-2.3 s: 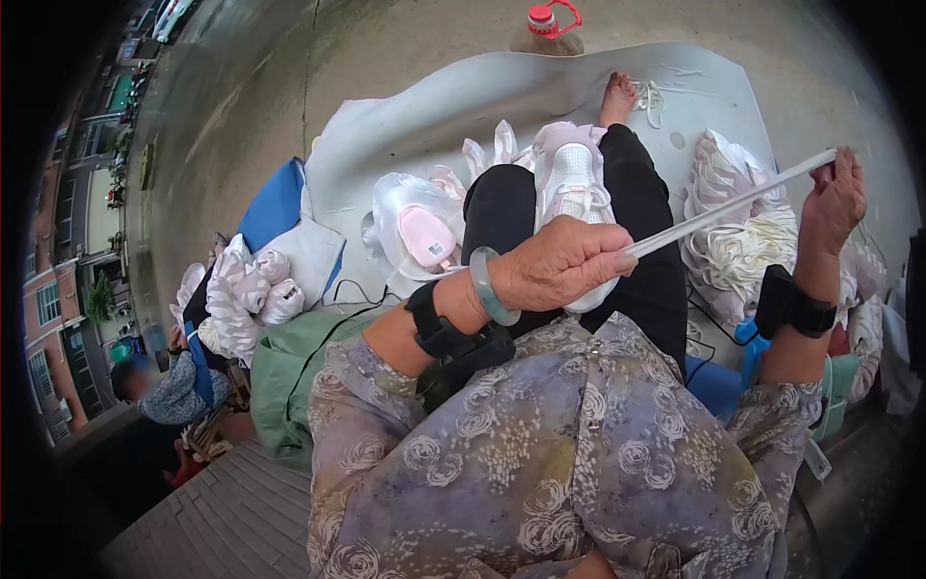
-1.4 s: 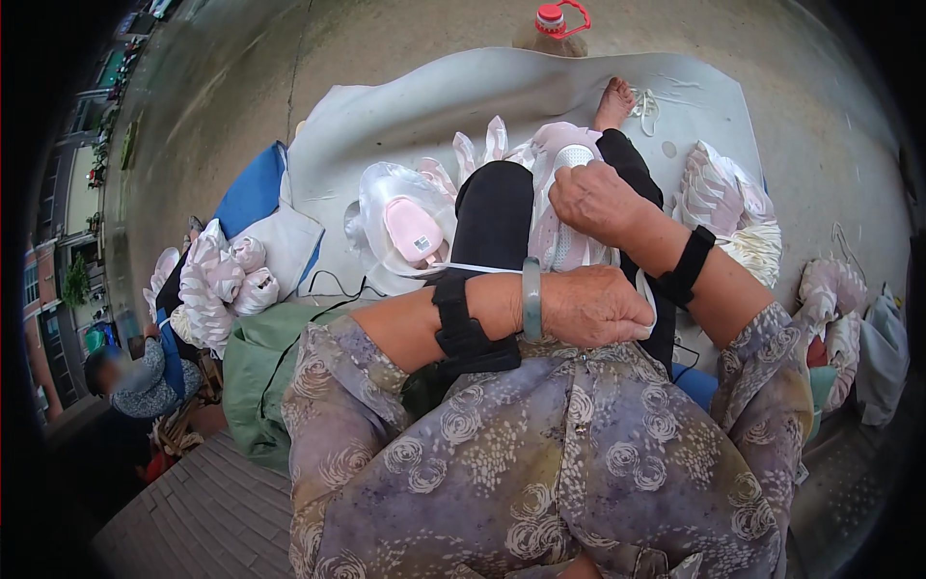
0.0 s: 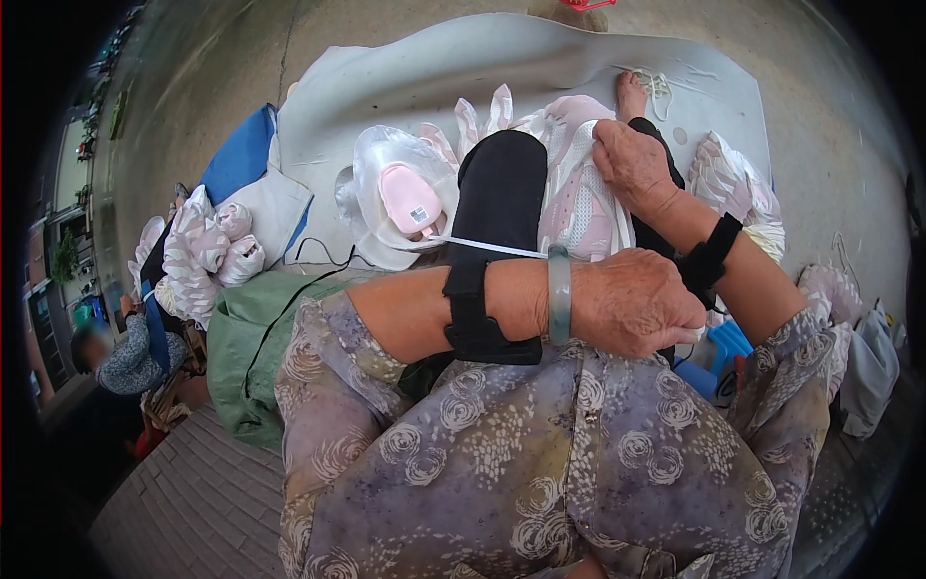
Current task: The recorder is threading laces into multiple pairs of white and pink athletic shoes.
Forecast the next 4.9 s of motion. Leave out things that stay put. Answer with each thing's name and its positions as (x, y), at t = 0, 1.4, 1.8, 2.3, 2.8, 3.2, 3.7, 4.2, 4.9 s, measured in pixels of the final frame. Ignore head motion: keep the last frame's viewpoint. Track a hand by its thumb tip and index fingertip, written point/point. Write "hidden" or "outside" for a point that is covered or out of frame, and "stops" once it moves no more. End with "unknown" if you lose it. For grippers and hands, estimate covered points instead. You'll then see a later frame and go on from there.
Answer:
white shoelace: (619, 224) (597, 227) (595, 220) (604, 175) (616, 175) (615, 178) (655, 230) (630, 222) (630, 228)
left hand: (686, 341)/(669, 329) (661, 350)/(651, 337) (665, 345)/(652, 332) (662, 347)/(645, 334) (651, 347)/(642, 337) (675, 337)/(654, 335) (683, 447)/(662, 421) (689, 432)/(668, 406) (689, 431)/(670, 407)
right hand: (598, 141)/(603, 141) (639, 175)/(639, 174) (604, 183)/(608, 176) (613, 175)/(617, 176) (625, 173)/(617, 174) (582, 141)/(609, 169) (598, 137)/(613, 165) (620, 176)/(623, 173) (635, 180)/(635, 182)

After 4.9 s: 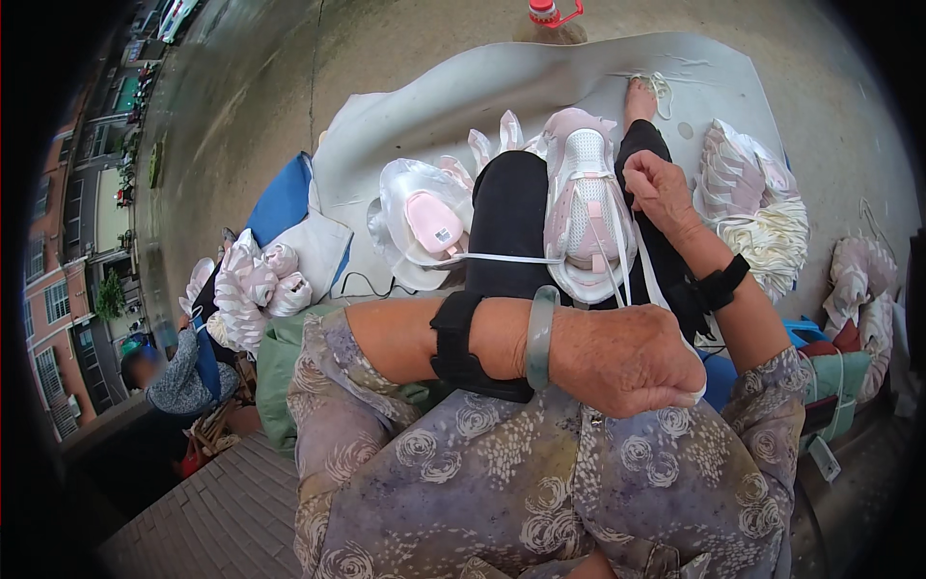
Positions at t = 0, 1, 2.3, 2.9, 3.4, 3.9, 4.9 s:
white shoelace: (613, 217) (625, 222) (587, 190) (589, 192) (601, 200) (587, 191) (607, 184)
left hand: (684, 409)/(662, 386) (699, 421)/(690, 407) (379, 216)/(393, 229) (534, 222)/(540, 196) (312, 263)/(311, 258) (356, 228)/(362, 245) (599, 196)/(595, 190)
right hand: (627, 175)/(630, 178) (592, 223)/(579, 199) (730, 257)/(732, 251) (667, 226)/(661, 209) (658, 118)/(656, 112) (767, 221)/(764, 236) (623, 184)/(619, 186)

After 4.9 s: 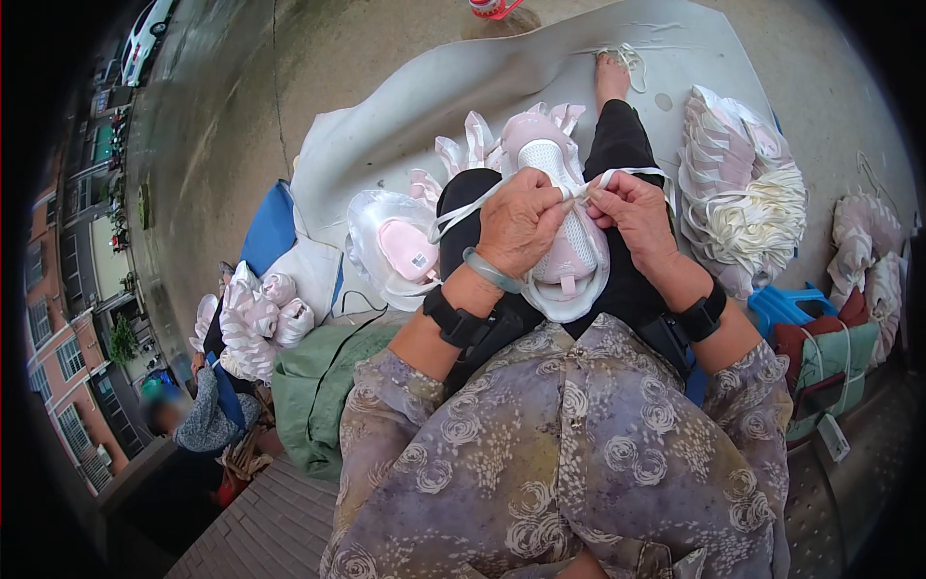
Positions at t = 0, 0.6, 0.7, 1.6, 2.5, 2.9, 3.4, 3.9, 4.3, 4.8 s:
white and pink shoe upper: (567, 232) (558, 227) (558, 227) (558, 228) (548, 237) (561, 229) (555, 229) (549, 229) (554, 227) (561, 227)
white shoelace: (574, 193) (551, 198) (551, 197) (549, 195) (533, 192) (559, 200) (568, 191) (546, 201) (548, 201) (568, 190)
left hand: (565, 209)/(562, 202) (508, 201)/(510, 205) (510, 195)/(511, 198) (555, 243)/(527, 200) (529, 232)/(527, 205) (531, 232)/(530, 206) (514, 208)/(505, 185) (510, 197)/(528, 201) (517, 199)/(520, 194) (563, 212)/(559, 205)
right hand: (593, 189)/(589, 191) (583, 203)/(593, 201) (585, 201)/(597, 198) (579, 203)/(584, 199) (537, 217)/(544, 213) (663, 234)/(667, 235) (730, 263)/(731, 256) (603, 233)/(599, 211) (688, 226)/(687, 216) (574, 253)/(583, 194)

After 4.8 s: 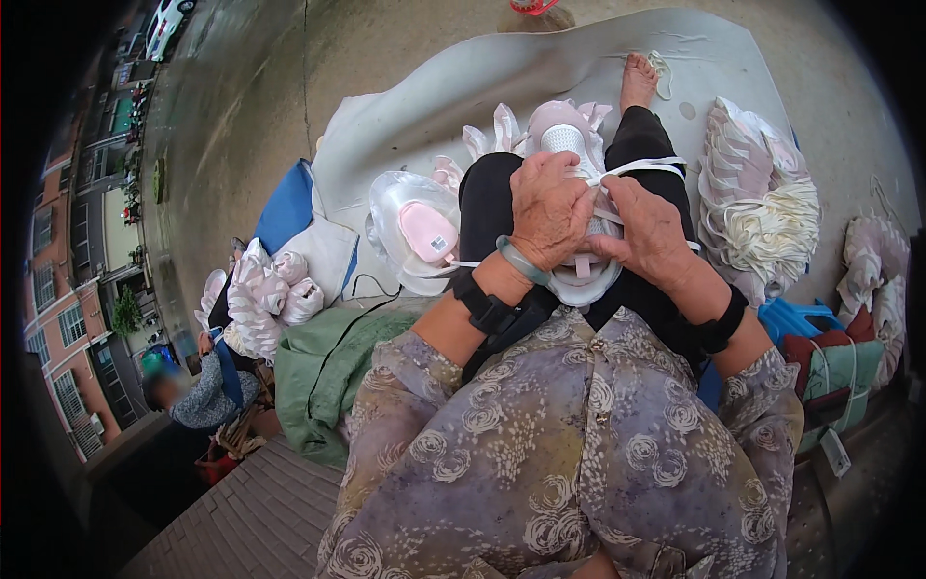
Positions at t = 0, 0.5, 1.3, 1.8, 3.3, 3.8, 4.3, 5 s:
white shoelace: (596, 178) (600, 184) (575, 193) (571, 192) (580, 192) (583, 196) (580, 195) (568, 194)
left hand: (589, 199)/(586, 191) (593, 212)/(590, 199) (358, 307)/(354, 305) (540, 210)/(543, 185) (559, 202)/(550, 195) (466, 271)/(461, 279) (419, 254)/(426, 241) (306, 282)/(312, 292)
right hand: (598, 240)/(610, 182) (610, 221)/(611, 192) (606, 211)/(639, 156) (598, 198)/(598, 178) (599, 184)/(618, 186) (604, 184)/(609, 187) (693, 218)/(696, 208) (785, 201)/(779, 209)

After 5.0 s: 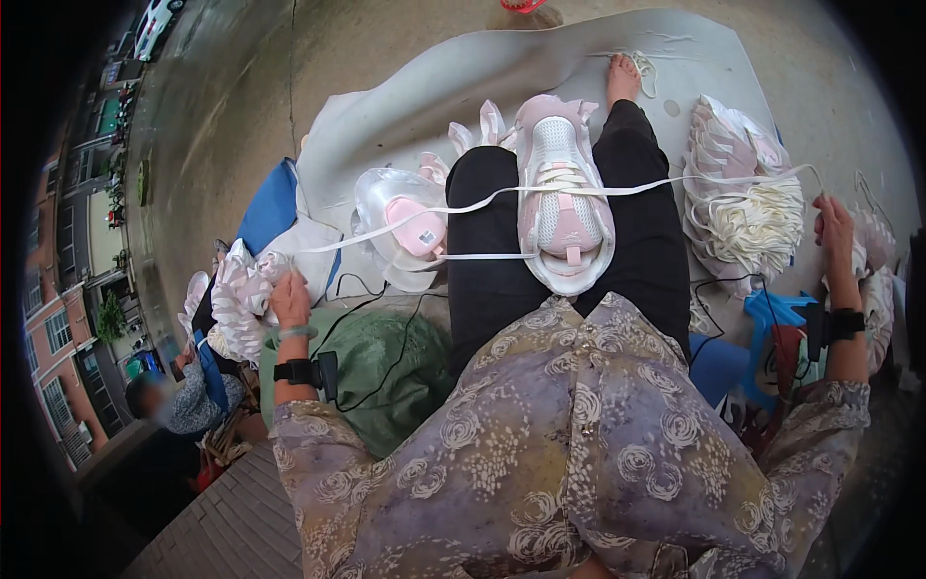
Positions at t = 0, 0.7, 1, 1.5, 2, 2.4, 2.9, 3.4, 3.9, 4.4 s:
white and pink shoe upper: (564, 206) (564, 206) (564, 206) (564, 206) (583, 204) (576, 207) (568, 209) (585, 206) (576, 196) (575, 202)
white shoelace: (563, 185) (575, 181) (576, 182) (578, 180) (582, 179) (577, 179) (557, 177) (587, 185) (580, 182) (574, 178)
left hand: (296, 272)/(302, 282) (533, 171)/(538, 192) (532, 181)/(542, 190) (539, 190)/(539, 206) (559, 192)/(549, 195) (570, 227)/(551, 185) (549, 207)/(553, 187) (560, 216)/(558, 190) (670, 284)/(669, 284) (543, 204)/(542, 196)
right hand: (775, 198)/(769, 205) (620, 185)/(614, 184) (620, 184)/(616, 183) (613, 196)/(618, 190) (619, 196)/(630, 199) (597, 208)/(595, 199) (566, 206)/(567, 201) (742, 282)/(745, 280) (691, 283)/(698, 269) (617, 229)/(621, 198)

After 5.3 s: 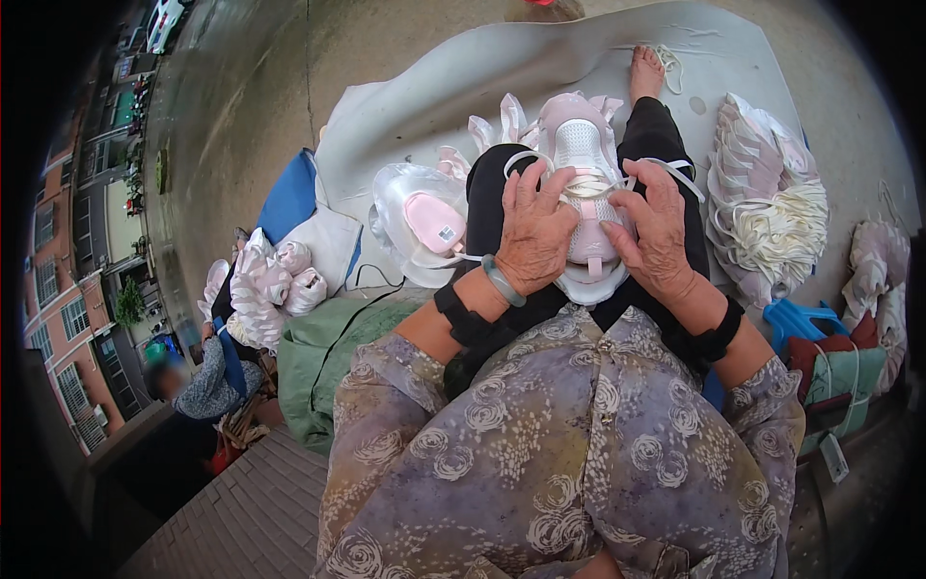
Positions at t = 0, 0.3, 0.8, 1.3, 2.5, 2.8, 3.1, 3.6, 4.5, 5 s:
white shoelace: (587, 184) (591, 183) (589, 180) (599, 193) (579, 187) (576, 189) (611, 190) (609, 192) (577, 188) (584, 192)
left hand: (570, 229)/(567, 218) (574, 223)/(574, 213) (578, 213)/(578, 205) (574, 199)/(580, 184) (527, 184)/(533, 186) (551, 207)/(545, 201) (594, 207)/(592, 201) (603, 212)/(593, 209) (386, 287)/(380, 287) (561, 216)/(552, 207)
right hand: (615, 227)/(617, 198) (620, 225)/(613, 202) (611, 211)/(612, 200) (698, 232)/(697, 217) (821, 261)/(823, 248) (773, 278)/(777, 254) (610, 248)/(623, 195) (616, 228)/(622, 199) (618, 229)/(622, 197) (628, 196)/(628, 191)

